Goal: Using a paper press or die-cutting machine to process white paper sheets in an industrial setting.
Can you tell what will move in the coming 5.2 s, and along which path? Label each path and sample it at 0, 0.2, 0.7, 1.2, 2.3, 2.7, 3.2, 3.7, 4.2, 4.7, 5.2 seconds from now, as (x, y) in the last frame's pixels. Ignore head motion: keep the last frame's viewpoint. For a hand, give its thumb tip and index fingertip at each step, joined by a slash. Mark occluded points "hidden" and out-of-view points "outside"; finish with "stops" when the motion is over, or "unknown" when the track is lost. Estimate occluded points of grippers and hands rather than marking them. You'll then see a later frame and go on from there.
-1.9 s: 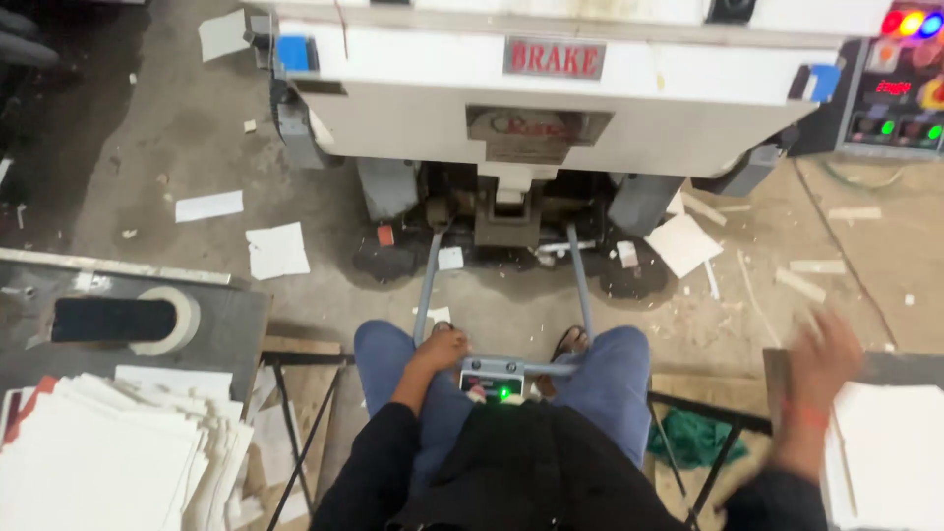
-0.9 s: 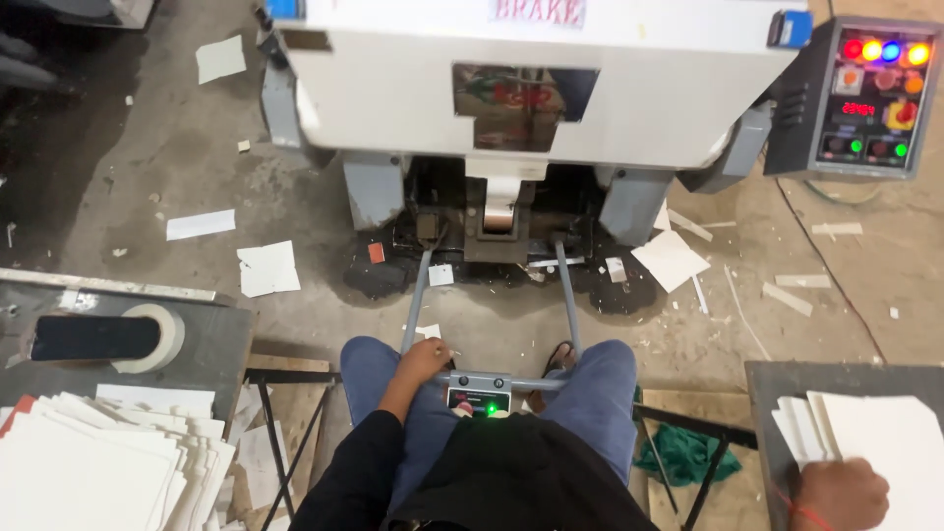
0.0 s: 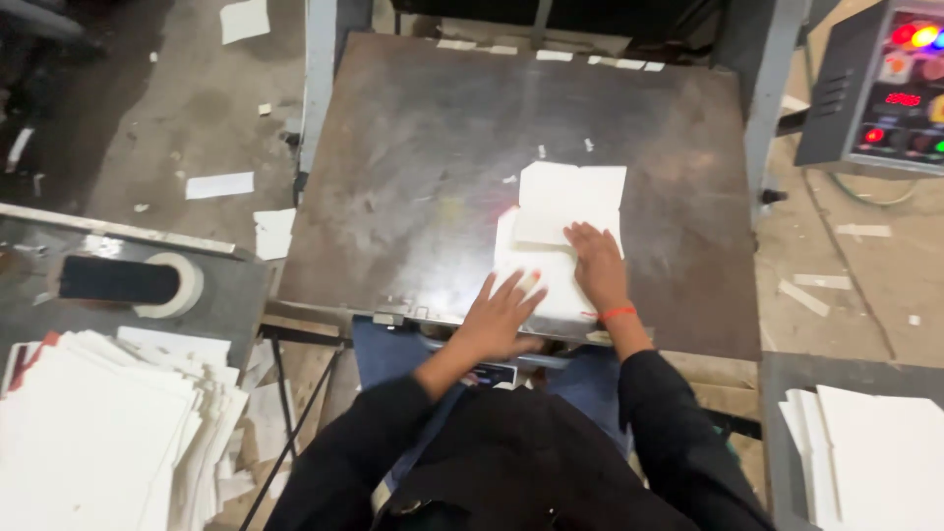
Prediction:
white die-cut paper sheet: (540, 268) (439, 294) (93, 422) (117, 441) (117, 441) (117, 441) (117, 441) (117, 441) hidden hidden hidden
white die-cut paper sheet: (571, 205) (557, 193) (553, 187) (578, 171) hidden hidden (569, 155) (456, 287) (87, 433) (88, 442) (88, 442)
white die-cut paper sheet: (888, 460) (888, 460) (888, 460) (888, 460) (879, 494) (891, 486) (787, 240) (563, 197) (558, 193) (564, 183) hidden
left hand: (530, 340)/(538, 286) (402, 351)/(420, 323) (169, 465)/(134, 460) (459, 371)/(458, 359) (457, 352)/(454, 351) (466, 344)/(460, 348) (587, 259)/(582, 250) (425, 340)/(434, 322) (156, 484)/(137, 476) (452, 365)/(441, 349) (446, 318)/(449, 321)
right hand: (586, 253)/(568, 232) (577, 236)/(559, 223) (550, 239)/(554, 211) (552, 179)/(561, 172) (844, 501)/(847, 506) (845, 499)/(851, 496) (770, 313)/(781, 287) (577, 241)/(561, 228) (576, 238)/(561, 220) (554, 200)/(558, 186) (845, 433)/(874, 450)

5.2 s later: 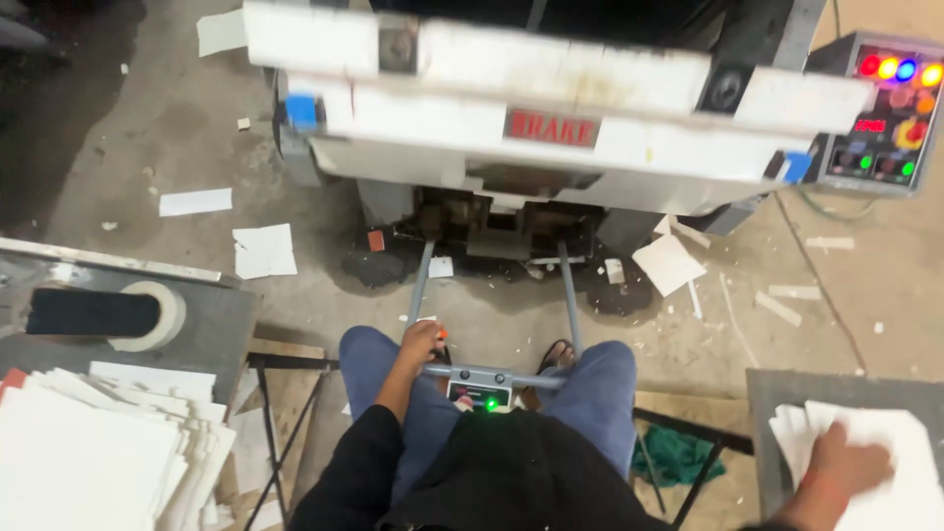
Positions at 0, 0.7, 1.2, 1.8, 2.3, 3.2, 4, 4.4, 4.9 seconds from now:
white die-cut paper sheet: hidden hidden hidden (548, 203) (387, 297) (92, 487) stops
white die-cut paper sheet: (876, 465) (872, 456) (862, 437) (719, 256) (544, 194) (564, 166) hidden hidden hidden
white die-cut paper sheet: hidden hidden hidden (861, 433) (861, 433) (861, 433) (875, 439) (877, 445) (861, 434)
left hand: (439, 324)/(442, 327) (423, 349)/(404, 345) (472, 383)/(464, 386) (562, 280)/(559, 266) (351, 352)/(360, 332) (444, 363)/(440, 353) (463, 362)/(458, 360) (447, 345)/(443, 347) (458, 347)/(455, 345)
right hand: (835, 413)/(863, 428) (836, 467)/(849, 484) (829, 470)/(831, 472) (709, 318)/(711, 289) (578, 234)/(554, 217) (551, 188)/(561, 173) (811, 445)/(848, 467) (839, 477)/(854, 470) (835, 457)/(839, 458)

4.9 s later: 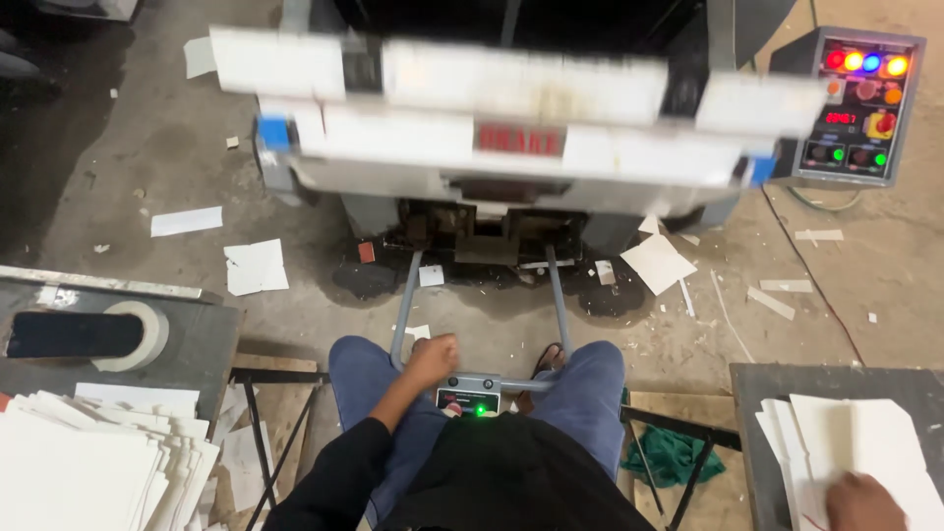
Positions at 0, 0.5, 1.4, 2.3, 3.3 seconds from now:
white die-cut paper sheet: hidden (550, 203) (80, 446) (97, 404) (97, 404)
white die-cut paper sheet: (866, 460) (655, 220) (536, 181) hidden hidden
white die-cut paper sheet: hidden (853, 440) (853, 440) (853, 440) (899, 466)
left hand: (455, 351)/(452, 350) (552, 253)/(553, 232) (170, 469)/(136, 465) (389, 336)/(384, 333) (558, 373)/(571, 337)
right hand: (838, 483)/(842, 484) (657, 287)/(654, 256) (544, 239)/(544, 212) (809, 394)/(840, 402) (831, 493)/(839, 490)

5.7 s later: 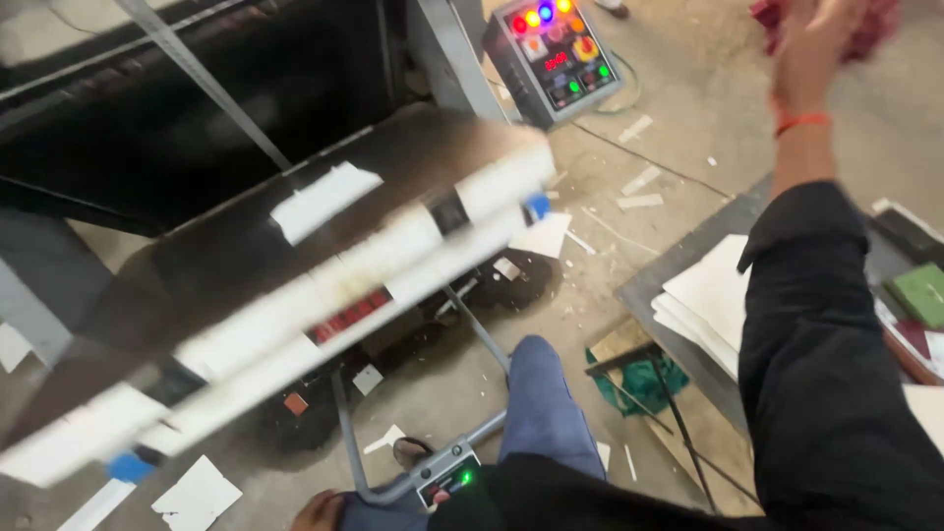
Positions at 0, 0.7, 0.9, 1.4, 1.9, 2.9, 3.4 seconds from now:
white die-cut paper sheet: (325, 202) (325, 202) (325, 202) (325, 202) (325, 202) (325, 202) (305, 254)
white die-cut paper sheet: (715, 295) (715, 295) (715, 295) (736, 329) (500, 246) (472, 315) (722, 314)
left hand: (348, 499)/(347, 488) (380, 488)/(375, 479) (391, 472)/(387, 463) (406, 448)/(407, 433) (376, 329)/(345, 297) (414, 505)/(421, 493) (360, 289)/(317, 267)
right hand: (781, 13)/outside (748, 174)/(715, 178) (748, 248)/(776, 238) (713, 359)/(738, 360) (581, 289)/(563, 262) (524, 347)/(519, 335) (719, 383)/(709, 366)

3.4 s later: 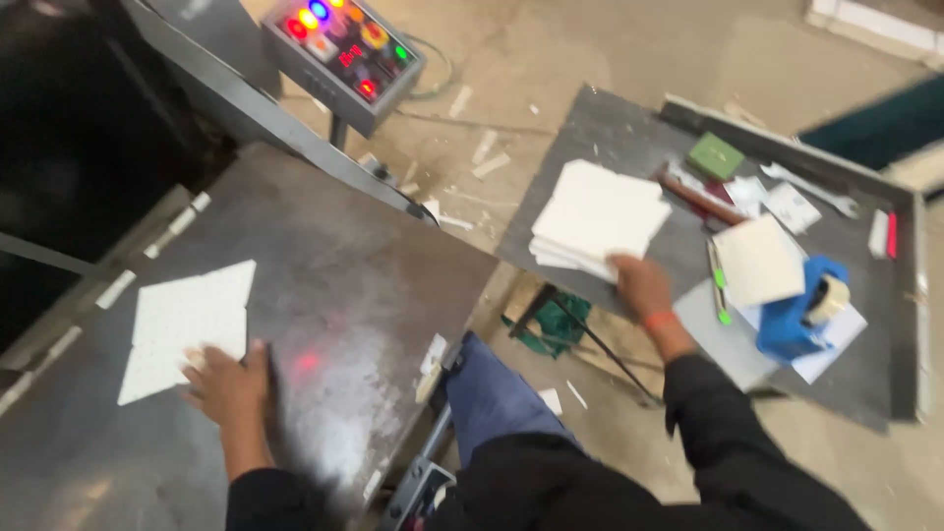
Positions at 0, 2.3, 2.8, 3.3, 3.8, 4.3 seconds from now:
white die-cut paper sheet: (187, 330) outside outside outside stops
white die-cut paper sheet: (602, 214) hidden hidden hidden (234, 373) (235, 361)
left hand: (266, 339)/(205, 339) outside outside outside (432, 455)/(423, 444) (428, 473)/(412, 458)

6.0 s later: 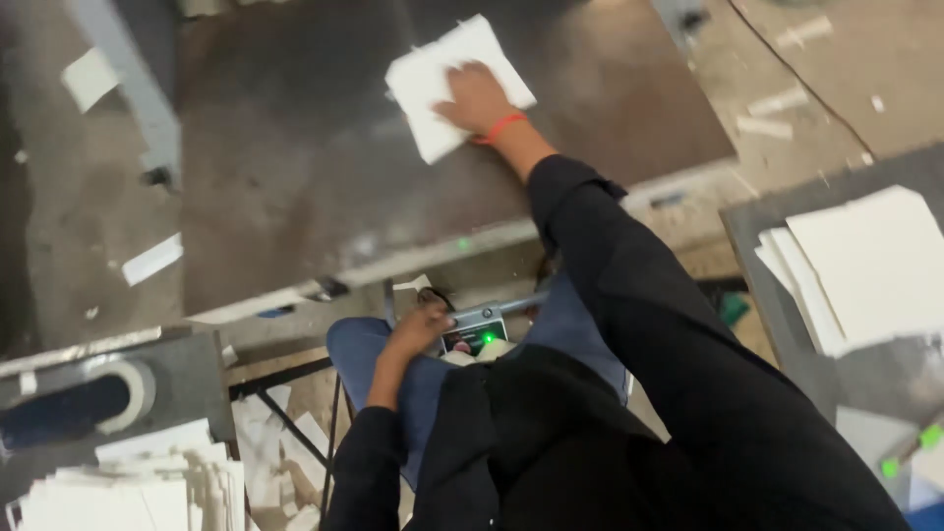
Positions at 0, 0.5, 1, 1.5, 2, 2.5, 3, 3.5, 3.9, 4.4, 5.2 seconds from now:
white die-cut paper sheet: (457, 89) hidden hidden hidden (480, 89) (451, 256) outside outside hidden hidden hidden
white die-cut paper sheet: (870, 263) (870, 263) (868, 269) (870, 254) (887, 190) (473, 149) (459, 125) (461, 116) hidden hidden hidden
white die-cut paper sheet: hidden hidden hidden hidden (842, 270) (842, 270) (842, 270) (842, 270) (842, 270) (842, 270) (862, 272)
left hand: (453, 328)/(448, 311) (444, 322)/(441, 315) (438, 321)/(434, 317) (441, 349)/(436, 337) (516, 241)/(522, 239) (446, 312)/(451, 291) outside (284, 425)/(285, 408) (442, 325)/(441, 316) stops
right hand: (432, 107)/(444, 82) (823, 256)/(831, 245) (840, 295)/(848, 299) (826, 300)/(833, 295) (865, 276)/(863, 250) (501, 189)/(476, 177) (492, 156)/(466, 153) (455, 157)/(457, 124) (517, 184)/(512, 169) (799, 303)/(858, 289) (836, 289)/(838, 288)

